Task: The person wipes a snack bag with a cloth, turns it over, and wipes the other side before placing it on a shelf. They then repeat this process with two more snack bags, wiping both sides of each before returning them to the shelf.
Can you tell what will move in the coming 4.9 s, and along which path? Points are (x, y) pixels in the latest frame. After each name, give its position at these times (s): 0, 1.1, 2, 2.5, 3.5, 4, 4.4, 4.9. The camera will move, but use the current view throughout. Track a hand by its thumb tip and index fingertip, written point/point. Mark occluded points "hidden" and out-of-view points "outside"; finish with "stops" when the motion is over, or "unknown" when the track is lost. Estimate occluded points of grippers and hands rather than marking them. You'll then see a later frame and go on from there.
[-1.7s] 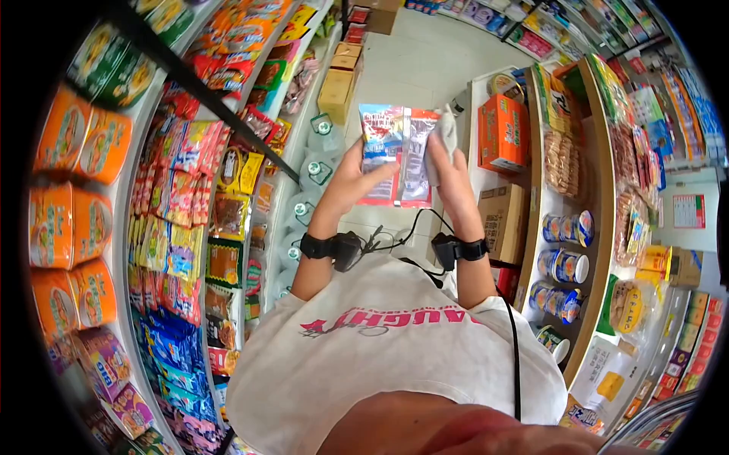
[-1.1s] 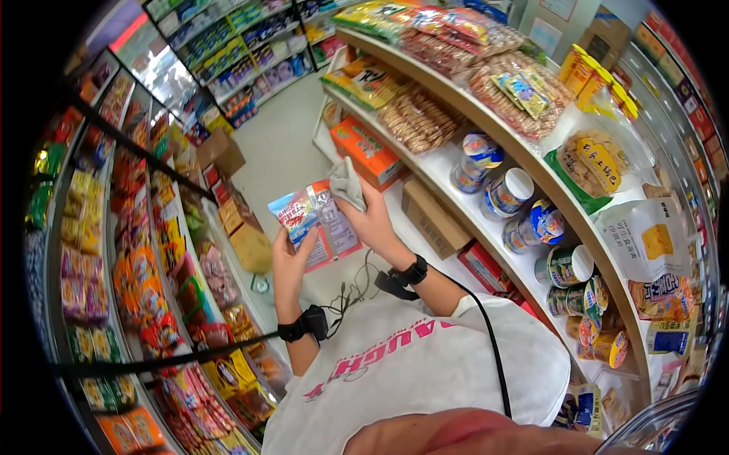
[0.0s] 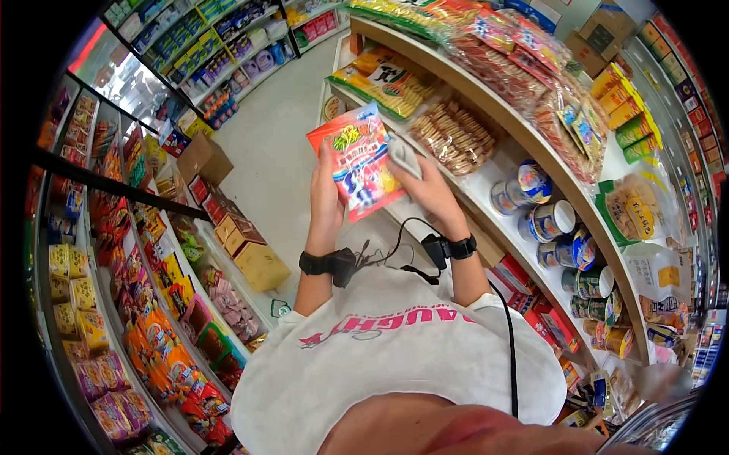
grey cleaning cloth: (403, 157) (478, 51) (482, 31) (318, 78) (243, 417) (291, 452) outside outside
red cartoon snack bag: (358, 160) (466, 28) (494, 27) (486, 33) stops
left hand: (320, 144)/(345, 138) (461, 29)/(459, 25) (448, 18)/(443, 16) (295, 120)/(289, 114) (264, 449)/(263, 443) outside outside outside
right hand: (391, 171)/(389, 167) (469, 71)/(481, 38) (477, 39)/(491, 20) (335, 60)/(315, 66) (230, 415)/(232, 413) outside outside outside

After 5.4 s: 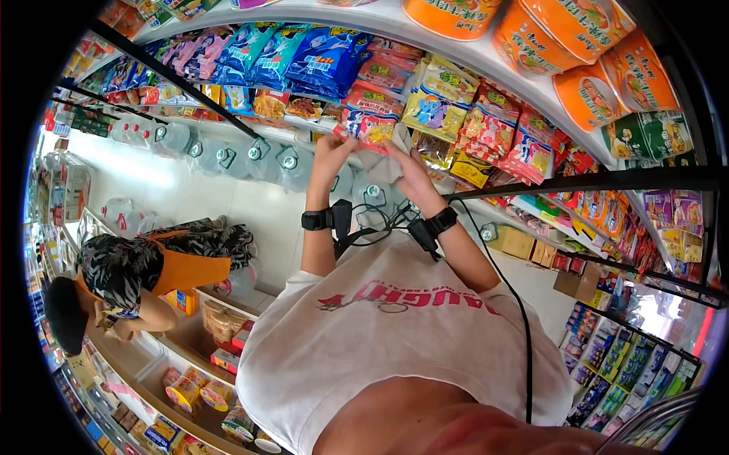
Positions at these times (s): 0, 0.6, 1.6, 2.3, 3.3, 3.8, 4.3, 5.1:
grey cleaning cloth: (387, 159) (410, 178) (562, 336) (560, 369) (559, 348) (560, 355) (540, 425) outside
red cartoon snack bag: (370, 117) (369, 150) (530, 348) (559, 359) (573, 323) (588, 351) (521, 426) outside
left hand: (355, 140)/(356, 143) (358, 142)/(362, 138) (552, 325)/(550, 310) (578, 341)/(565, 345) (586, 299)/(576, 304) (584, 350)/(587, 341) (536, 422)/(528, 416) outside
right hand: (390, 144)/(389, 136) (403, 187)/(401, 174) (555, 344)/(572, 326) (565, 368)/(568, 358) (558, 344)/(556, 336) (550, 356)/(566, 357) (538, 425)/(543, 421) outside/(494, 454)

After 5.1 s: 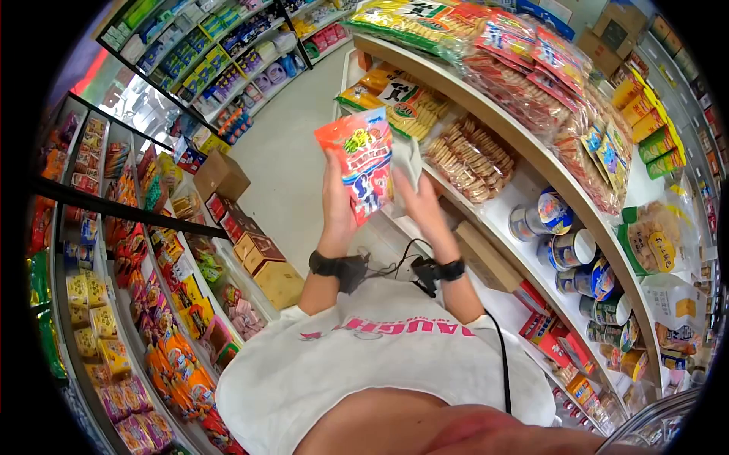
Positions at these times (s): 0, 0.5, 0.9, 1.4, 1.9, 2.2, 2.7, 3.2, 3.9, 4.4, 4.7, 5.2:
grey cleaning cloth: (407, 163) (366, 103) (421, 83) (455, 40) (481, 35) (500, 36) (260, 92) (168, 333) (238, 454) outside outside outside
red cartoon snack bag: (362, 163) (358, 120) (401, 129) (465, 22) (502, 31) (488, 39) stops
left hand: (326, 152)/(356, 143) (300, 135)/(304, 122) (343, 125)/(353, 108) (436, 23)/(444, 19) (500, 20)/(492, 15) outside (186, 254)/(258, 189) (200, 447)/(201, 424) outside outside outside outside
right hand: (393, 175)/(397, 162) (355, 100)/(360, 100) (415, 79)/(415, 75) (442, 70)/(455, 26) (478, 53)/(493, 26) (493, 45)/(513, 29) (277, 105)/(279, 92) (176, 344)/(176, 330) outside/(235, 452) outside outside outside

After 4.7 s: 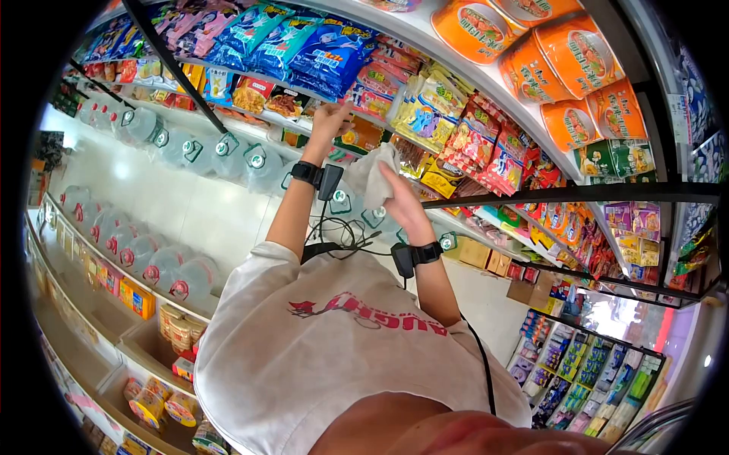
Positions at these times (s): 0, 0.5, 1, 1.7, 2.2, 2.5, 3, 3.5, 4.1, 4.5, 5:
grey cleaning cloth: (372, 174) (369, 148) (375, 165) (423, 221) (501, 308) (502, 332) (523, 373) (529, 350) (524, 342) (517, 380) (479, 440)
red cartoon snack bag: (370, 98) (369, 103) (359, 121) (414, 187) (490, 297) (501, 317) (511, 355) (529, 324) (531, 335) (493, 374) (482, 419)
left hand: (349, 102)/(347, 110) (345, 114)/(350, 115) (327, 129)/(336, 131) (408, 208)/(393, 167) (503, 294)/(499, 281) (516, 320)/(516, 308) (515, 367)/(523, 356) (534, 327)/(544, 307) (540, 330)/(532, 335) (507, 374)/(502, 373) (500, 420)/(493, 414)
right hand: (384, 164)/(375, 161) (387, 137)/(375, 134) (394, 153)/(380, 146) (417, 233)/(426, 209) (494, 315)/(501, 295) (500, 336)/(501, 322) (523, 368)/(524, 362) (527, 345)/(527, 340) (521, 336)/(532, 338) (517, 377)/(517, 378) (484, 438)/(481, 431)

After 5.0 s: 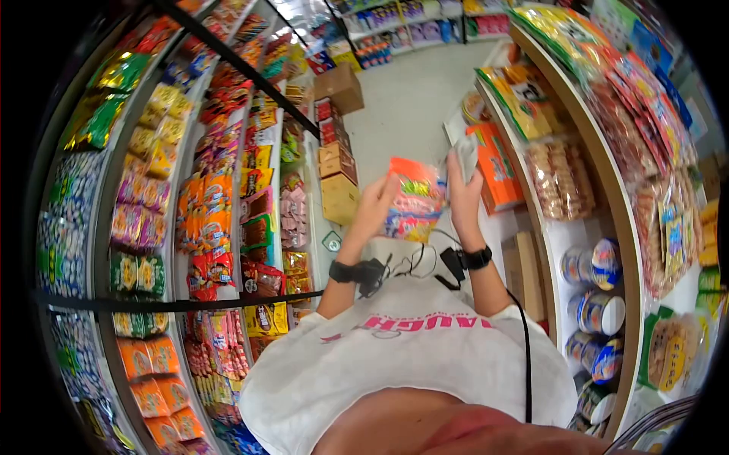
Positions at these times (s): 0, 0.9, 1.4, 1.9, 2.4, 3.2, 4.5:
grey cleaning cloth: (466, 157) (437, 112) (430, 113) (411, 96) (448, 89) (662, 102) (330, 142)
red cartoon snack bag: (415, 200) (423, 80) (409, 94) (404, 70) (410, 61) (659, 64) (564, 95)
left hand: (393, 178)/(399, 184) (426, 90)/(444, 95) (401, 72)/(420, 80) (390, 75)/(405, 76) (408, 59)/(421, 60) (643, 73)/(639, 50) (218, 228)/(254, 178)
right hand: (453, 158)/(449, 162) (429, 124)/(444, 96) (415, 113)/(420, 121) (408, 104)/(411, 93) (437, 83)/(442, 88) (656, 116)/(679, 100) (336, 118)/(316, 122)

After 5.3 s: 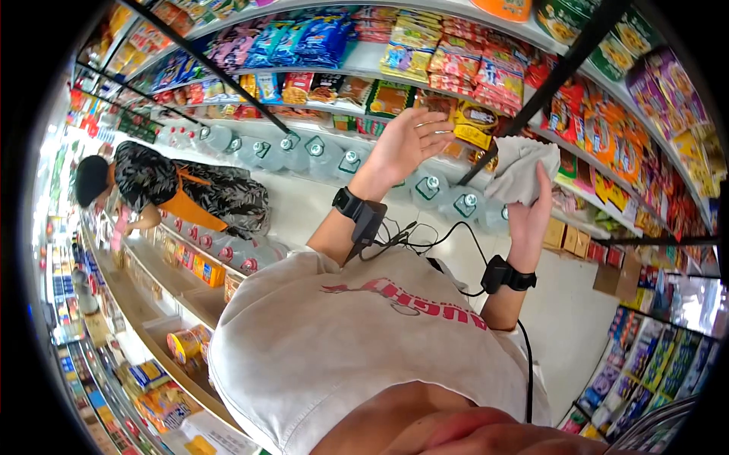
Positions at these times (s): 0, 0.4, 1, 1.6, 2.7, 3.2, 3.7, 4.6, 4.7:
grey cleaning cloth: (522, 169) (461, 121) (366, 24) (382, 35) (370, 37) (389, 52) (414, 72) (538, 277) (529, 283)
red cartoon snack bag: hidden hidden hidden hidden (365, 28) (367, 43) (376, 74) (518, 238) (522, 244)
red cartoon snack bag: hidden hidden hidden hidden (351, 25) (344, 35) (360, 50) (478, 172) (501, 190)
left hand: (418, 106)/(444, 114) (359, 92)/(372, 92) (353, 26)/(355, 25) (354, 16)/(362, 18) (354, 30)/(362, 28) (351, 38)/(358, 37) (365, 65)/(372, 54) (476, 182)/(476, 163) (493, 204)/(496, 184)
right hand: (540, 166)/(534, 155) (460, 112)/(462, 102) (357, 21)/(357, 23) (384, 10)/(381, 14) (368, 42)/(372, 41) (375, 53)/(384, 55) (399, 70)/(412, 68) (529, 256)/(539, 257) (520, 265)/(536, 265)

